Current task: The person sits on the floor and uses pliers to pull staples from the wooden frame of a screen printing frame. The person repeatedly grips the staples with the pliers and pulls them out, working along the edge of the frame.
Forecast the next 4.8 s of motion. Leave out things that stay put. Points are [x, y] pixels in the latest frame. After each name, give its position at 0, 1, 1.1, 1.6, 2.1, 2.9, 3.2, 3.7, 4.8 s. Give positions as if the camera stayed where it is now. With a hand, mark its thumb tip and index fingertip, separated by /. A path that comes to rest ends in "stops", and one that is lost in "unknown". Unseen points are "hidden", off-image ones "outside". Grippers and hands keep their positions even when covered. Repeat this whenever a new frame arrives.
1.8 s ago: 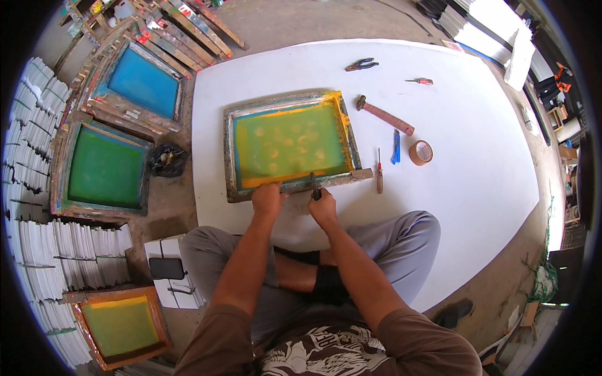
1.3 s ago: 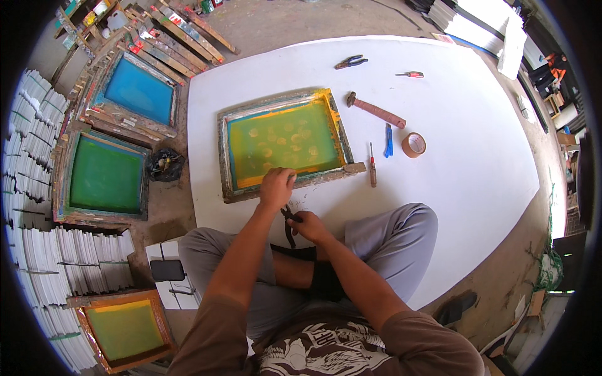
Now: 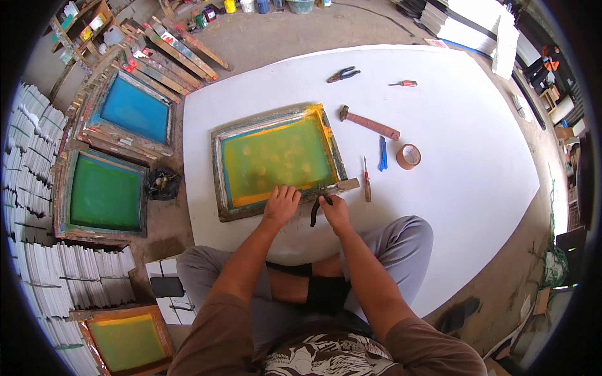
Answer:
black-handled pliers: [319, 201] [308, 210] [305, 207] [295, 208] [296, 208] [304, 205] [302, 229] [298, 235] [294, 204]
left hand: [293, 198]/[293, 195] [299, 206]/[293, 199] [302, 213]/[300, 211] [294, 214]/[293, 208] [291, 226]/[288, 216] [275, 211]/[267, 204] [275, 204]/[269, 195] [293, 194]/[293, 193] [289, 207]/[288, 211]
right hand: [322, 197]/[326, 203] [317, 205]/[322, 207] [311, 207]/[316, 210] [301, 206]/[306, 207] [288, 207]/[303, 210] [297, 217]/[301, 212] [296, 229]/[299, 233] [299, 235]/[299, 236] [297, 202]/[303, 204]

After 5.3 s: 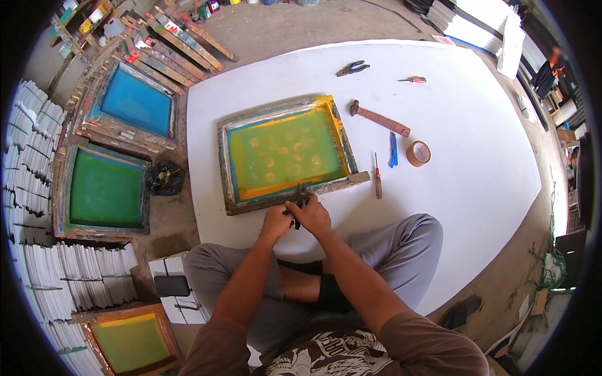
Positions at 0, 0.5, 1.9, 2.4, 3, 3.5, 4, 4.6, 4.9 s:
black-handled pliers: [299, 200] [305, 196] [328, 195] [329, 197] [330, 197] [329, 196] [327, 197] [317, 209] [323, 211]
left hand: [294, 212]/[293, 211] [280, 207]/[270, 189] [294, 189]/[295, 187] [295, 190]/[294, 189] [311, 190]/[311, 188] [313, 183]/[308, 183] [300, 182]/[296, 183] [292, 209]/[288, 208] [300, 189]/[299, 187]
right hand: [294, 203]/[310, 202] [301, 211]/[315, 203] [327, 191]/[330, 196] [328, 194]/[331, 200] [329, 196]/[332, 203] [328, 196]/[329, 203] [327, 195]/[329, 205] [316, 208]/[320, 214] [321, 211]/[325, 218]

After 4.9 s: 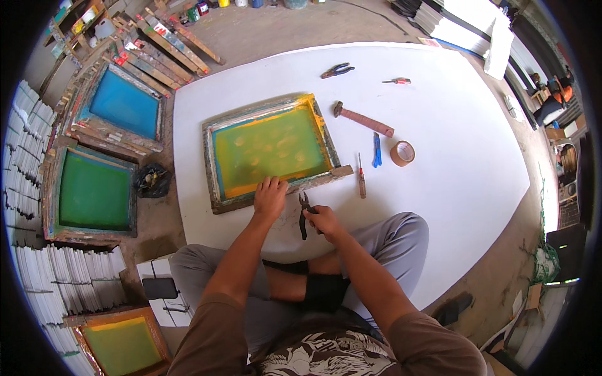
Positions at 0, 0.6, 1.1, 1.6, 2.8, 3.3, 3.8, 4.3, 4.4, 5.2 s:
black-handled pliers: [306, 211] [307, 213] [301, 210] [288, 202] [286, 208] [290, 210] [291, 203] [285, 209] stops
left hand: [282, 190]/[282, 188] [281, 186]/[279, 187] [275, 188]/[271, 187] [286, 214]/[282, 207] [285, 214]/[277, 205] [285, 211]/[275, 204] [292, 216]/[289, 216] [288, 224]/[284, 222] [287, 223]/[283, 221] [290, 227]/[288, 222]
right hand: [304, 211]/[308, 218] [305, 213]/[309, 221] [300, 210]/[304, 218] [287, 198]/[290, 209] [285, 200]/[283, 209] [284, 207]/[284, 211] [293, 198]/[292, 201] [289, 201]/[291, 202] [288, 200]/[291, 201] [282, 208]/[290, 209]

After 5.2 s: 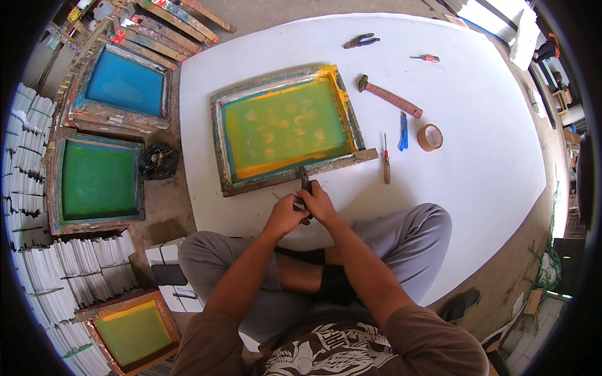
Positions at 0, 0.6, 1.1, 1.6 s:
left hand: [308, 210]/[305, 204] [312, 206]/[308, 203] [303, 198]/[301, 197] [288, 201]/[282, 187]
right hand: [299, 189]/[308, 190] [311, 182]/[314, 177] [308, 179]/[313, 175] [298, 188]/[315, 184]

